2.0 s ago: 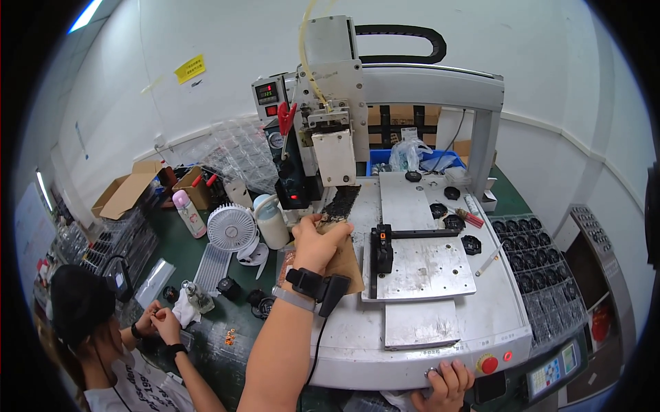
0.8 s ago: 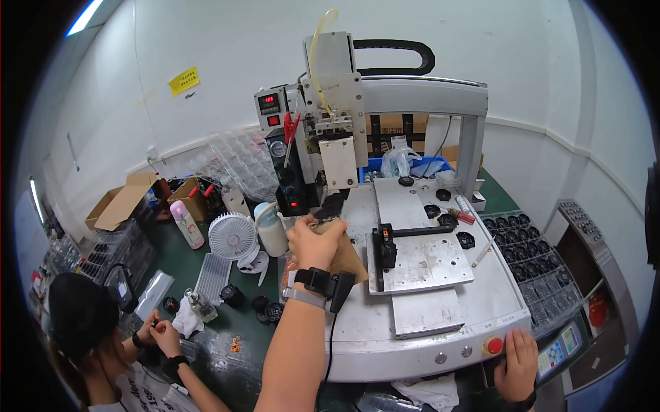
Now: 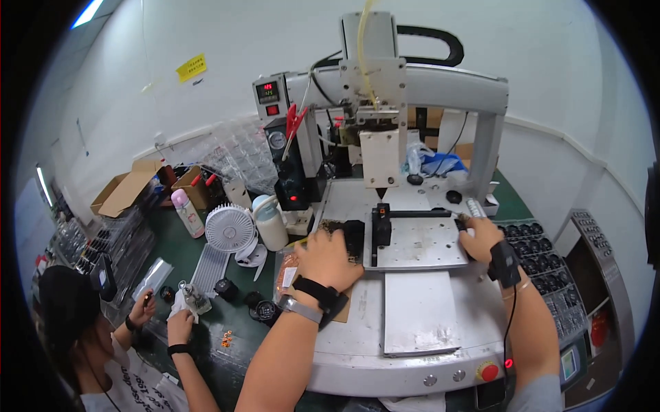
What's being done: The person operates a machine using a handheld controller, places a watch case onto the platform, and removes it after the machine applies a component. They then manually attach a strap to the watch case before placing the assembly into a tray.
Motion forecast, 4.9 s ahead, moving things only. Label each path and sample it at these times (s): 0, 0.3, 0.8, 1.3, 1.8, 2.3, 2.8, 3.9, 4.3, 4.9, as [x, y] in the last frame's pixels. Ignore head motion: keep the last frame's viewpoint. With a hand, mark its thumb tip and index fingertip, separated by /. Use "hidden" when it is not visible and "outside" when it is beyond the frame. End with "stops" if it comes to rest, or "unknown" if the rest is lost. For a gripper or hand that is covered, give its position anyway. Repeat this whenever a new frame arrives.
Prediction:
glue-stained cardboard sheet: [328, 270] [316, 263] [322, 264] stops
black watch case with orange button: [382, 213] [382, 213] [382, 213] [382, 213] [382, 213] [382, 213] [382, 213] [382, 213] [382, 213] [386, 242]
black watch case with orange button: hidden hidden hidden hidden hidden hidden hidden hidden [476, 233] [407, 263]
left hand: [355, 265]/[336, 235] [367, 275]/[364, 244] [376, 279]/[365, 246] [376, 279]/[364, 246] [388, 360]/[403, 336] outside outside outside [362, 389]/[358, 382] [391, 250]/[380, 253]
right hand: [465, 232]/[471, 225] [471, 240]/[475, 241] [475, 248]/[476, 244] [478, 256]/[476, 243] [458, 238]/[461, 242] [321, 331]/[324, 335] [373, 369]/[370, 375] [455, 242]/[460, 240] [476, 228]/[482, 220] [414, 254]/[398, 250]

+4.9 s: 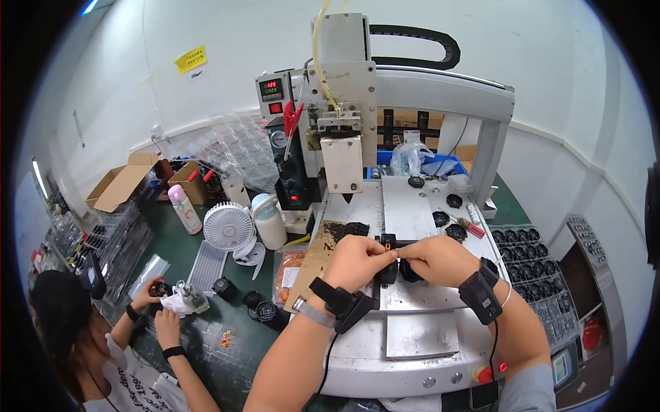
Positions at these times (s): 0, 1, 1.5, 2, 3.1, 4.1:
black watch case with orange button: [388, 246] [382, 281] [382, 285] [347, 284] hidden hidden
black watch case with orange button: [409, 270] [380, 242] [387, 243] [381, 221] stops
left hand: [393, 255]/[381, 258] [392, 305]/[369, 300] [392, 308]/[368, 309] [345, 314]/[330, 313] [360, 406]/[358, 391] [458, 338]/[454, 343]
right hand: [415, 260]/[400, 256] [386, 238]/[393, 228] [390, 249]/[395, 244] [426, 265]/[419, 235] [507, 286]/[513, 285] [523, 286]/[526, 280]

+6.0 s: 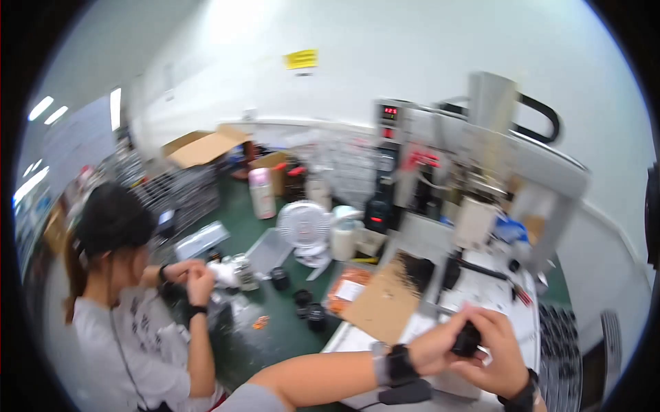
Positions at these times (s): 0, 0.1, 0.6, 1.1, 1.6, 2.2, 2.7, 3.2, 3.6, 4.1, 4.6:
black watch case with orange button: [454, 261] [454, 261] [454, 261] [454, 261] [452, 287] [459, 283] [465, 296] [465, 303] [448, 275] [286, 348] hidden
black watch case with orange button: [466, 339] [461, 335] [452, 343] [490, 312] [478, 311] [482, 290] [473, 289] [463, 287] [454, 285] [462, 260] [462, 260]
left hand: [471, 309]/[493, 326] [450, 301]/[475, 320] [444, 301]/[470, 324] [456, 299]/[475, 326] [454, 301]/[446, 290] [462, 303]/[452, 296] [464, 320]/[455, 311] [464, 326]/[455, 311] [452, 298]/[441, 289] [283, 362]/[273, 356] [296, 370]/[289, 356]
right hand: [469, 358]/[481, 319] [450, 357]/[468, 315] [460, 360]/[472, 327] [484, 323]/[491, 298] [475, 313]/[481, 290] [484, 288]/[481, 274] [458, 289]/[460, 288] [450, 290]/[452, 291] [456, 298]/[459, 301] outside outside

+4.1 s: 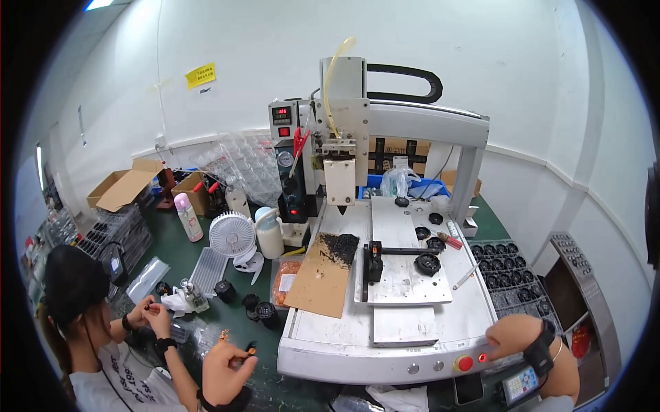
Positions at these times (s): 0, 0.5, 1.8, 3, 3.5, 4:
black watch case with orange button: [427, 264] [427, 264] [420, 242] stops
left hand: [252, 364]/[242, 362] [267, 369]/[256, 359] [426, 361]/[426, 353] stops
right hand: [484, 358]/[495, 342] [483, 359]/[496, 346] [422, 256]/[421, 236] [425, 253]/[423, 235] unknown

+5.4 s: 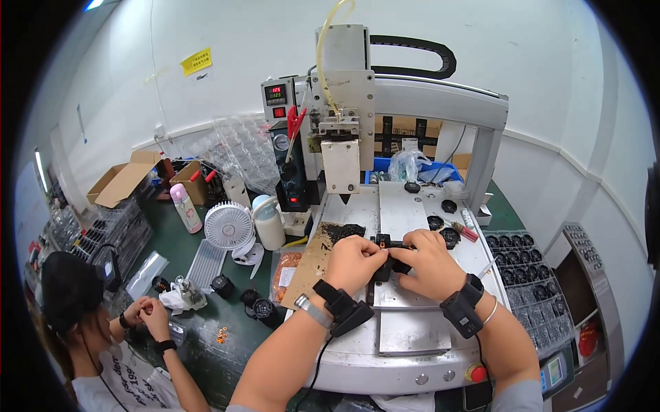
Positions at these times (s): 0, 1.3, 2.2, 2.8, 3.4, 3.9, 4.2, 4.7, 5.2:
black watch case with orange button: [383, 244] [381, 257] [322, 293] [226, 361] [228, 364] [228, 364] [228, 364] [228, 364] hidden
black watch case with orange button: [401, 263] hidden [382, 218] stops
black watch case: hidden hidden hidden [441, 266] [429, 241] [430, 240] [430, 240] [431, 240] hidden
left hand: [386, 252]/[377, 253] [383, 282]/[367, 275] [320, 316]/[300, 309] [229, 365]/[219, 365] [451, 353]/[444, 360] [447, 366]/[442, 371] stops
right hand: [404, 276]/[394, 254] [379, 241]/[382, 242] [408, 272]/[408, 241] [496, 366]/[511, 349] [424, 259]/[428, 233] [429, 260]/[430, 236] stops

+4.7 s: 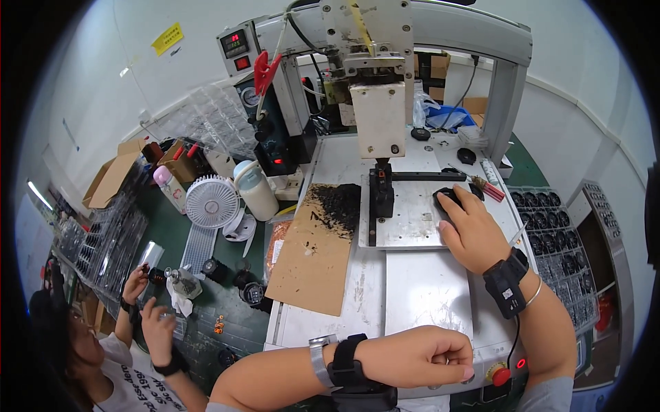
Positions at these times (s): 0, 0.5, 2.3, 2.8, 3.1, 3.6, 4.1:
black watch case with orange button: [383, 176] [383, 176] [383, 176] [383, 176] [383, 176] [381, 198] [394, 231]
black watch case: [447, 200] hidden [447, 204] [455, 223] [449, 232] [412, 246] [417, 244]
left hand: [466, 376]/[460, 377] [470, 374]/[461, 376] [473, 375]/[459, 379] [462, 338]/[457, 338] [419, 267]/[402, 274] [384, 216]/[375, 218] [396, 260]/[375, 259]

